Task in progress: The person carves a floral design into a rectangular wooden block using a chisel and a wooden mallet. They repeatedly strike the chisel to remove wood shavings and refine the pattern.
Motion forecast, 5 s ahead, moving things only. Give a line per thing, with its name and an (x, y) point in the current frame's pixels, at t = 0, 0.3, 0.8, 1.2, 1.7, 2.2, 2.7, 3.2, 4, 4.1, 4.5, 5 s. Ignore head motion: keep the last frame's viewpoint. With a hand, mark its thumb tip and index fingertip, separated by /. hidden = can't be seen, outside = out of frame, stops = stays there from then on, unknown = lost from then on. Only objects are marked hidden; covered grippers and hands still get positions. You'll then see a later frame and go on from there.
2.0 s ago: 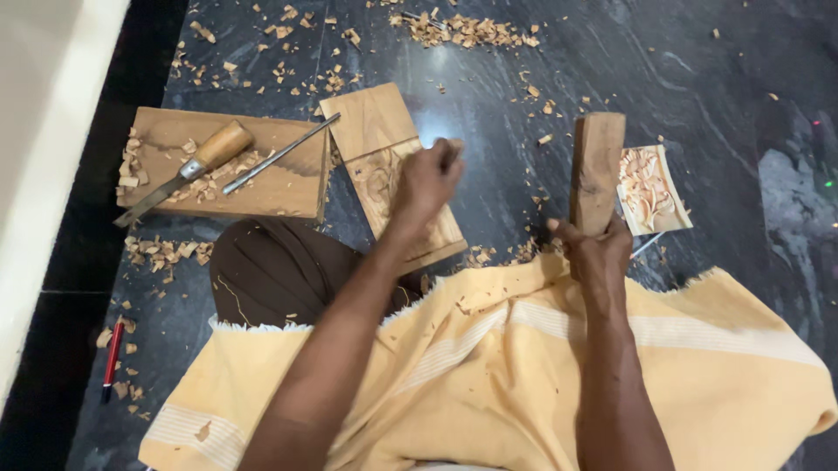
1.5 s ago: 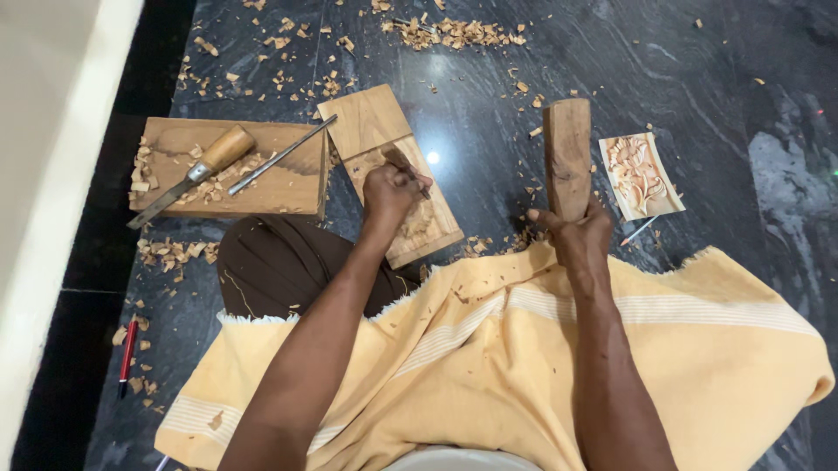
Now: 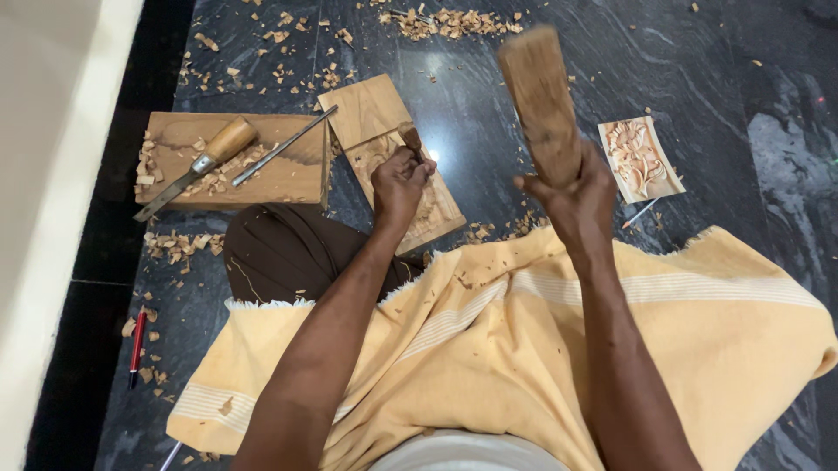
wooden mallet: (542, 111) (535, 67) (523, 71) (441, 110) (429, 46) (507, 80) (533, 76) (481, 78) (508, 116) (514, 112) (504, 91) (463, 115)
small chisel with dark wooden handle: (416, 148) (400, 145) (402, 145) (418, 145) (418, 146) (382, 148) (401, 146) (420, 147) (388, 144) (401, 147) (411, 146) (423, 147)
left hand: (424, 165)/(425, 156) (420, 162)/(420, 159) (422, 164)/(422, 161) (433, 165)/(431, 161) (429, 167)/(428, 163) (410, 159)/(409, 150) (420, 164)/(422, 159) (433, 166)/(427, 165) (411, 157)/(408, 154) (420, 161)/(419, 157) (424, 162)/(424, 161) (432, 164)/(427, 161)
right hand: (516, 180)/(555, 148) (501, 133)/(544, 95) (494, 143)/(534, 104) (497, 120)/(501, 101) (477, 87)/(497, 57) (510, 144)/(548, 116) (517, 139)/(568, 109) (498, 139)/(532, 114) (519, 172)/(554, 144) (522, 169)/(558, 141) (514, 154)/(555, 128) (505, 158)/(521, 139)

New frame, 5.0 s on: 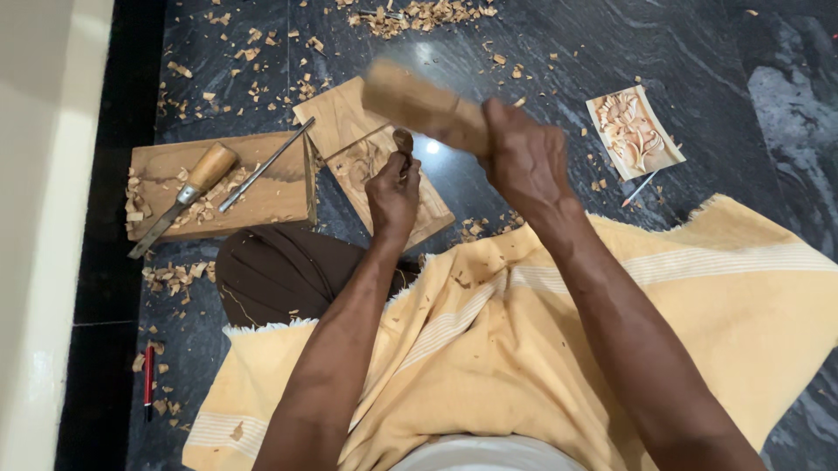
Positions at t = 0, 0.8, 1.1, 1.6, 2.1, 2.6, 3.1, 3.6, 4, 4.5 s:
wooden mallet: (435, 111) (461, 76) (431, 111) (481, 102) (460, 93) (423, 129) (472, 90) (421, 105) (409, 135) (529, 151)
small chisel with dark wooden handle: (405, 148) (395, 149) (408, 149) (371, 151) (394, 150) (398, 158) (383, 158) (388, 157) (390, 164) (350, 148)
left hand: (417, 164)/(411, 161) (408, 164)/(408, 161) (412, 165)/(413, 160) (394, 163)/(394, 158) (406, 169)/(408, 162) (411, 173)/(409, 165) (403, 169)/(403, 163) (407, 172)/(408, 164) (410, 173)/(410, 166) (376, 163)/(358, 138)
right hand: (485, 149)/(496, 128) (482, 142)/(517, 103) (486, 138)/(491, 114) (492, 165)/(525, 127) (484, 156)/(513, 120) (487, 136)/(486, 125) (496, 153)/(528, 119) (476, 138)/(480, 113) (475, 140)/(468, 128) (524, 213)/(557, 185)

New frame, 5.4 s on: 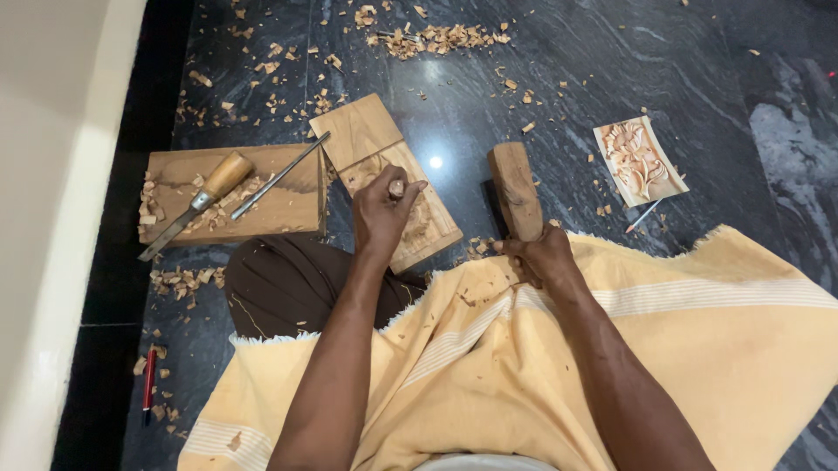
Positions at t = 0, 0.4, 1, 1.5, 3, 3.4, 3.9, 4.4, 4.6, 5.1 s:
wooden mallet: (517, 195) (516, 193) (516, 194) (515, 195) (508, 156) (519, 165) (517, 157) (493, 107) (470, 100) (447, 140)
small chisel with dark wooden handle: (397, 190) (380, 197) (393, 184) (393, 184) (393, 178) (402, 182) (409, 172) (403, 168) (411, 168) (418, 170)
left hand: (419, 188)/(406, 188) (405, 198)/(400, 196) (413, 181)/(414, 182) (413, 179)/(415, 183) (411, 177)/(418, 179) (418, 184)/(419, 176) (423, 180)/(428, 179) (421, 177)/(427, 174) (424, 176)/(429, 176) (428, 176)/(430, 170)
right hand: (497, 245)/(512, 242) (496, 245)/(512, 245) (497, 246)/(513, 244) (497, 246)/(512, 244) (517, 209)/(547, 185) (519, 221)/(554, 196) (517, 216)/(555, 192) (496, 180)/(540, 147) (484, 170)/(525, 136) (499, 168)/(511, 150)

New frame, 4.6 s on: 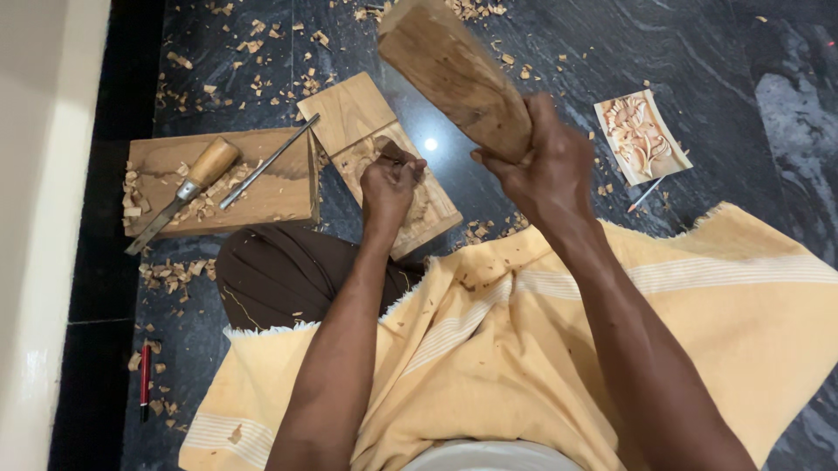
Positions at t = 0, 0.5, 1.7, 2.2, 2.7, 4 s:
wooden mallet: (458, 81) (435, 124) (431, 120) (490, 89) (499, 84) (492, 146)
small chisel with dark wooden handle: (398, 156) (406, 157) (405, 152) (372, 155) (387, 155) (390, 162)
left hand: (412, 164)/(417, 163) (416, 163)/(418, 157) (421, 160)/(420, 159) (394, 157)/(398, 153) (408, 160)/(409, 160) (413, 162)/(405, 160)
right hand: (474, 155)/(517, 118) (490, 153)/(501, 134) (493, 140)/(497, 120) (504, 163)/(540, 121) (511, 158)/(550, 116) (503, 199)/(538, 166)

